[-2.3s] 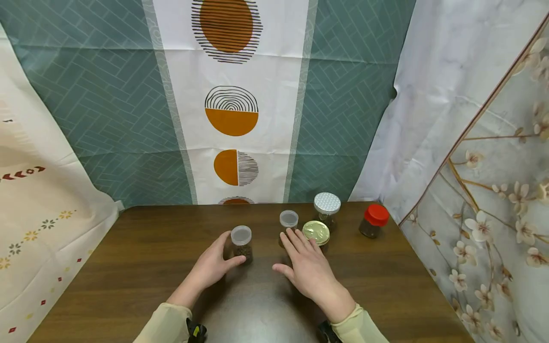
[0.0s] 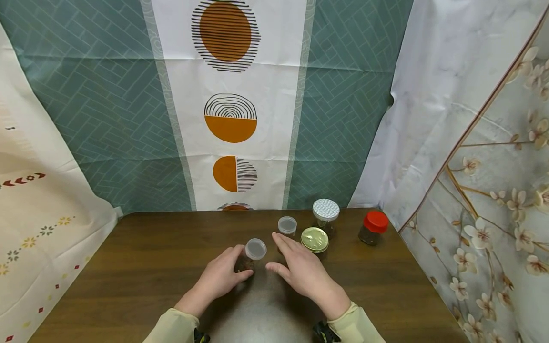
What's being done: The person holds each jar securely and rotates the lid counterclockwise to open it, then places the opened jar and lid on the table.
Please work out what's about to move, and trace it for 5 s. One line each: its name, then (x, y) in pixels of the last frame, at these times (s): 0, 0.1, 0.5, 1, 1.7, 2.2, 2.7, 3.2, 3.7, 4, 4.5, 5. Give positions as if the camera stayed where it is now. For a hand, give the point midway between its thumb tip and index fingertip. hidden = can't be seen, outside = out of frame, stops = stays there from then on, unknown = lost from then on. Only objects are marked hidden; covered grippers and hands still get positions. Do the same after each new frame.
translucent plastic jar lid: (256, 249) (256, 249) (263, 252) (270, 255) stops

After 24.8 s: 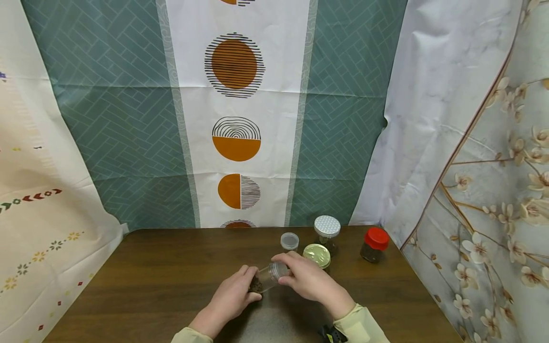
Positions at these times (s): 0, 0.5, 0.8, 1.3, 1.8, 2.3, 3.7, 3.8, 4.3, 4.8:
small clear jar with dark contents: (264, 279) (260, 277) (250, 275) (248, 276) (239, 272) (232, 272) (214, 254) (213, 253) (209, 249) (207, 245)
translucent plastic jar lid: (280, 271) (283, 267) (282, 267) (279, 270) (272, 276) (263, 277) (242, 259) (241, 259) (234, 258) (231, 256)
left hand: (258, 288) (254, 287) (248, 287) (246, 288) (237, 285) (229, 280) (212, 262) (211, 261) (207, 258) (205, 254)
right hand: (273, 273) (275, 269) (274, 269) (271, 271) (265, 278) (257, 279) (237, 260) (236, 261) (230, 260) (228, 259)

